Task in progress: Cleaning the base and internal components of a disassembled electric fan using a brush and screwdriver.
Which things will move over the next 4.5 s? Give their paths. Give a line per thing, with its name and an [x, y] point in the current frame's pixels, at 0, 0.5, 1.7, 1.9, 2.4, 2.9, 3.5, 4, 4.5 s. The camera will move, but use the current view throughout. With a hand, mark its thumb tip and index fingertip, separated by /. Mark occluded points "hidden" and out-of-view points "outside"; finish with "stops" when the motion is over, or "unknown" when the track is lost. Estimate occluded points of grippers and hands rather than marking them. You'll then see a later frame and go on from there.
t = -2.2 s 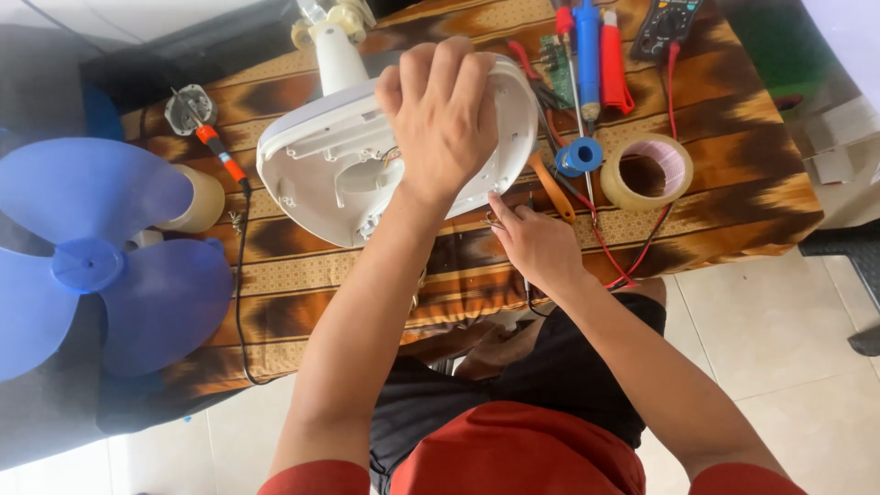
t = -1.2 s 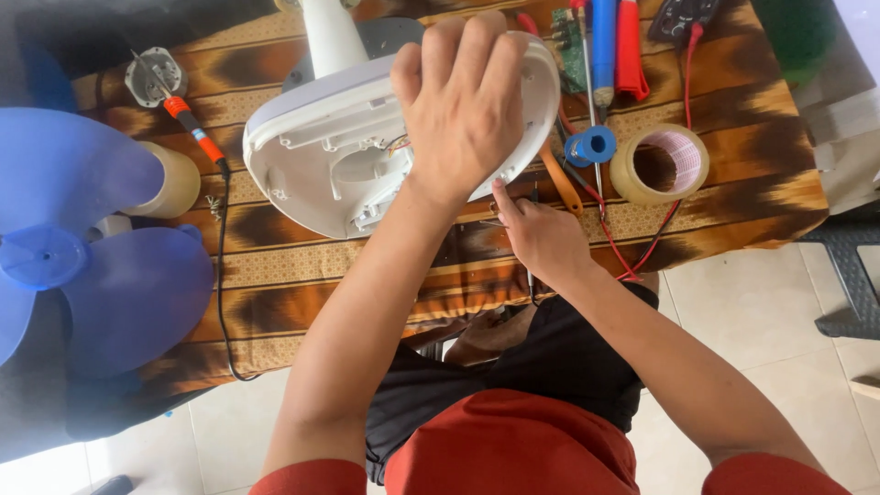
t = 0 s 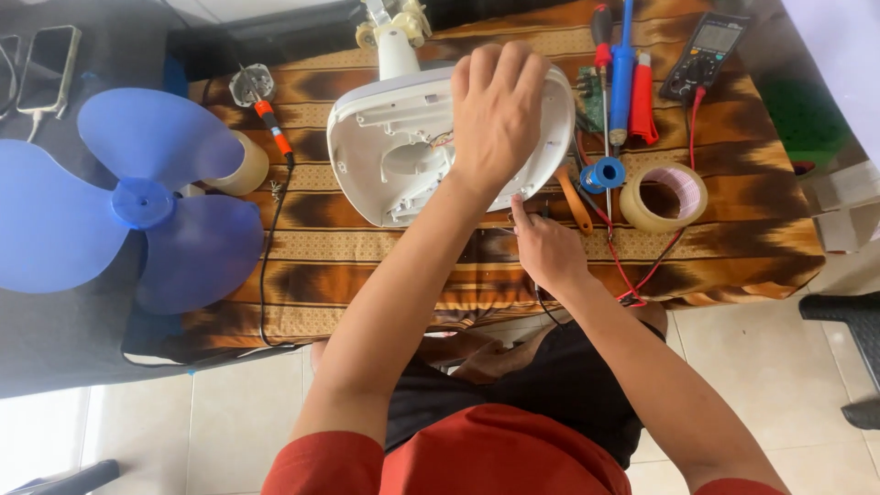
left hand: [522, 78]/[535, 72] [521, 78]/[533, 76] [329, 160]/[306, 135] [338, 206]/[325, 188] [371, 172]/[357, 151] [439, 145]/[417, 99] [438, 140]/[414, 88] [443, 120]/[422, 87] [440, 102]/[418, 79]
right hand: [524, 232]/[515, 197] [527, 230]/[513, 195] [505, 188]/[505, 172] [451, 227]/[455, 214] [473, 140]/[465, 128] [459, 63]/[464, 62] [512, 57]/[507, 65] [520, 80]/[523, 92] [516, 81]/[523, 93]

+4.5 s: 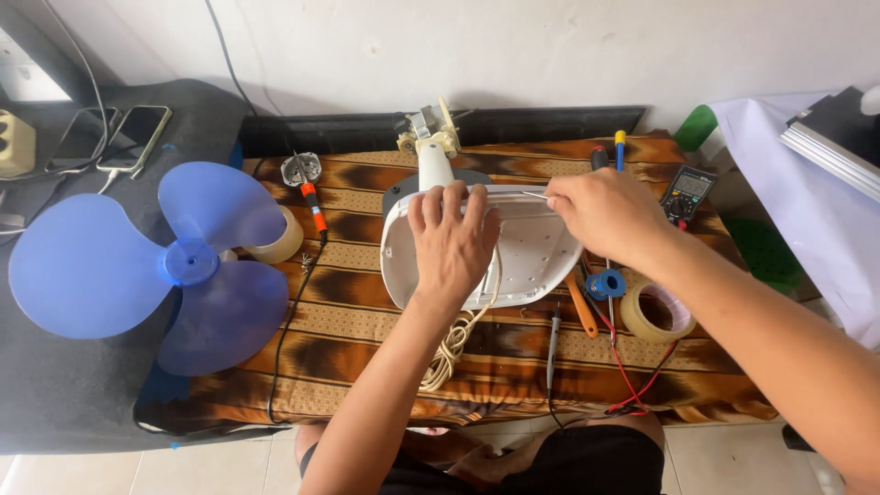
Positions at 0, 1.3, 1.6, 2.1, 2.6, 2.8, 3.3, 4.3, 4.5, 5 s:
white fan body with base and motor: [488, 237] [487, 241] [482, 236] [485, 242] [484, 239] [488, 238] [484, 242] [495, 229] [510, 213] [547, 161]
orange-handled paintbrush: [582, 302] [582, 302] [582, 302] [597, 264] [575, 278] [520, 283] [515, 286] [475, 272] [496, 274] [496, 282]
left hand: [493, 210]/[480, 191] [531, 218]/[485, 194] [522, 218]/[479, 192] [524, 216]/[484, 193] [527, 212]/[483, 193] [531, 197]/[488, 192] [516, 193]/[498, 185] [403, 255]/[410, 258] [416, 236]/[423, 241] [453, 177]/[459, 195]
right hand: [558, 203]/[561, 212] [557, 203]/[552, 191] [597, 196]/[566, 199] [585, 293]/[589, 278] [549, 293]/[564, 275] [487, 293]/[495, 285] [502, 282]/[493, 285] [469, 282]/[463, 269] [486, 273]/[484, 274] [492, 283]/[489, 280]

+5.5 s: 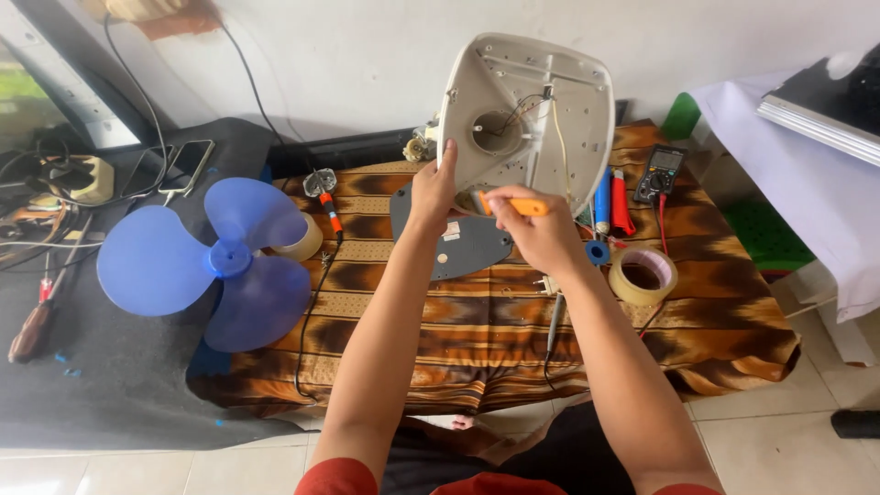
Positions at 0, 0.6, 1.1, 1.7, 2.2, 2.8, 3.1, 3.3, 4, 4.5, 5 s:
white fan body with base and motor: [525, 124] [522, 130] [519, 131] [529, 139] [521, 162] [517, 166] [512, 165] [516, 173] [513, 194] [508, 183] [513, 165]
orange-handled paintbrush: [506, 205] [555, 149] [595, 199] [515, 214] [545, 266] [468, 318] [515, 256] [443, 326] [505, 273] [526, 267] [508, 257]
left hand: [454, 136]/[458, 159] [452, 141]/[454, 162] [445, 147]/[447, 164] [466, 156]/[467, 172] [450, 163]/[466, 173] [452, 160]/[467, 182] [444, 158]/[465, 174] [447, 159]/[466, 171] [444, 166]/[460, 176] [442, 156]/[459, 179] [439, 146]/[455, 160]
right hand: [497, 198]/[490, 197] [535, 151]/[533, 148] [588, 196]/[588, 206] [502, 213]/[497, 212] [550, 272]/[527, 269] [465, 314]/[464, 317] [499, 251]/[502, 256] [430, 310]/[425, 306] [495, 286]/[498, 286] [523, 271]/[522, 275] [508, 261]/[505, 258]

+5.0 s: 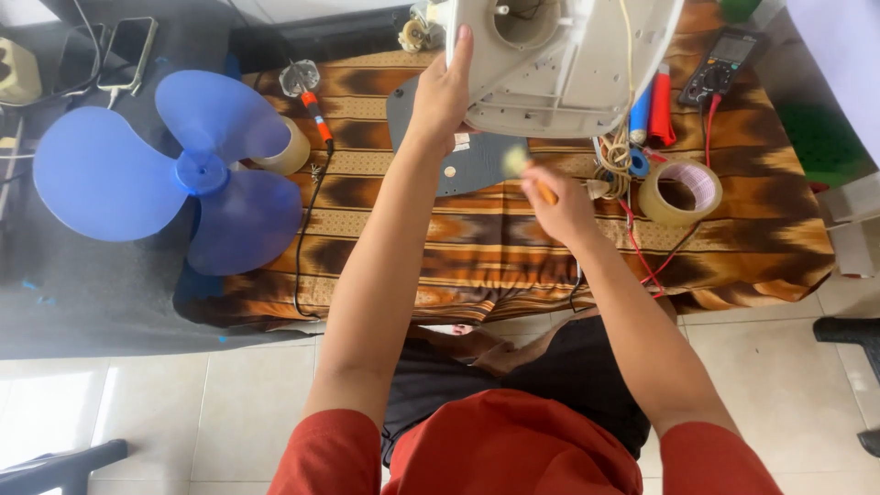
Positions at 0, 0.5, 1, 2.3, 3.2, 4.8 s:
white fan body with base and motor: [558, 58] [575, 54] [535, 101] stops
orange-handled paintbrush: [533, 179] [521, 236] [542, 245] [554, 248] [415, 218] [444, 224]
dark gray base cover plate: [457, 143] [457, 143] [457, 143] [418, 127] [298, 122] [290, 124]
left hand: [463, 27]/[478, 50] [495, 95]/[490, 106] [481, 134]/[476, 140] [438, 165]/[380, 156] [289, 148]/[281, 133] [292, 158]/[282, 143]
right hand: [532, 184]/[527, 180] [510, 250]/[502, 232] [539, 256]/[528, 245] [564, 258]/[546, 246] [411, 233]/[404, 210] [437, 241]/[427, 221]

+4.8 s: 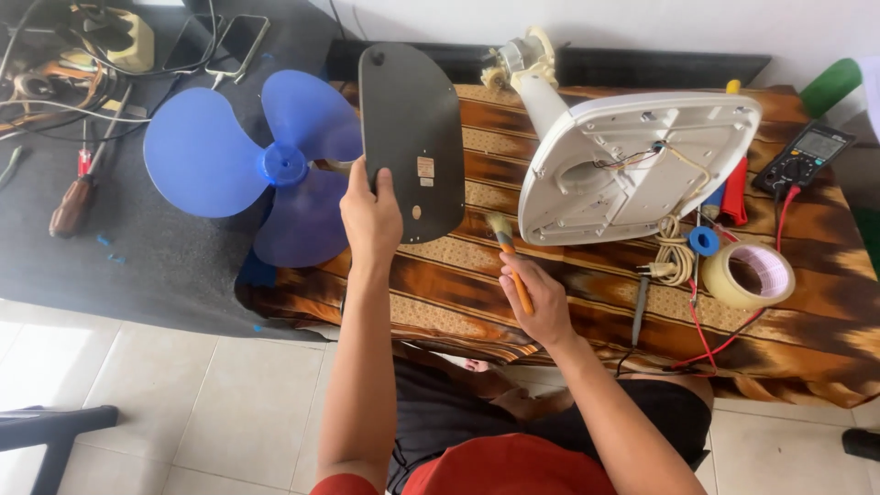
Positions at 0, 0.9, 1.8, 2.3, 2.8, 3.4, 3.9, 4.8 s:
orange-handled paintbrush: [512, 261] [582, 263] [582, 263] [582, 263] [582, 263] [582, 263] [582, 263] [586, 276]
dark gray base cover plate: [411, 143] [436, 192] hidden hidden [445, 177] [453, 147] [344, 211] [437, 197]
small black rubber foot: hidden hidden hidden hidden hidden [516, 230] [314, 229] [314, 229]
left hand: [385, 172]/[377, 155] [413, 215]/[390, 222] unknown
right hand: [502, 277]/[497, 255] [843, 169]/[844, 149] outside outside outside [516, 232]/[512, 215] [450, 177]/[466, 159] [591, 296]/[593, 281]

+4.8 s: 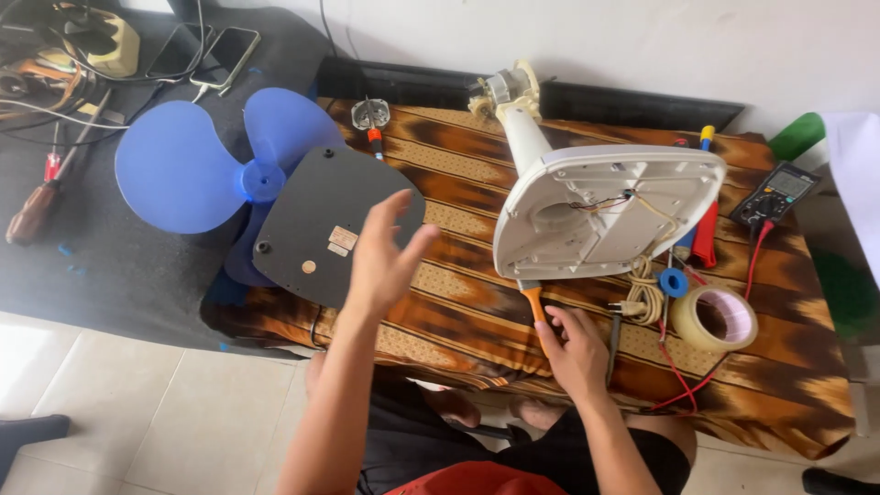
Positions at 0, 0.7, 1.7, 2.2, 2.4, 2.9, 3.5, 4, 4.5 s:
white fan body with base and motor: [600, 203] [604, 205] [472, 316] [426, 332] [420, 328] [420, 312] [447, 294] [448, 282] [452, 281]
orange-handled paintbrush: [536, 305] [544, 305] [667, 265] [617, 234] [617, 234] [615, 226] [532, 160] [528, 85] [576, 208]
small black rubber foot: hidden hidden [587, 222] [542, 215] [441, 216] hidden hidden hidden hidden
left hand: [434, 226]/[409, 191] [555, 135]/[537, 152] [430, 248]/[408, 196] [400, 307]/[380, 250] [386, 320]/[374, 266] [411, 317]/[394, 267] [437, 296]/[424, 248] [442, 293]/[431, 251] [445, 291]/[437, 253]
right hand: [542, 325]/[546, 310] [548, 327]/[553, 320] [677, 289]/[683, 272] [540, 225]/[541, 215] [437, 228]/[440, 223] [612, 248]/[629, 259] [542, 167]/[548, 172] [529, 108]/[534, 113] [582, 204]/[587, 210]

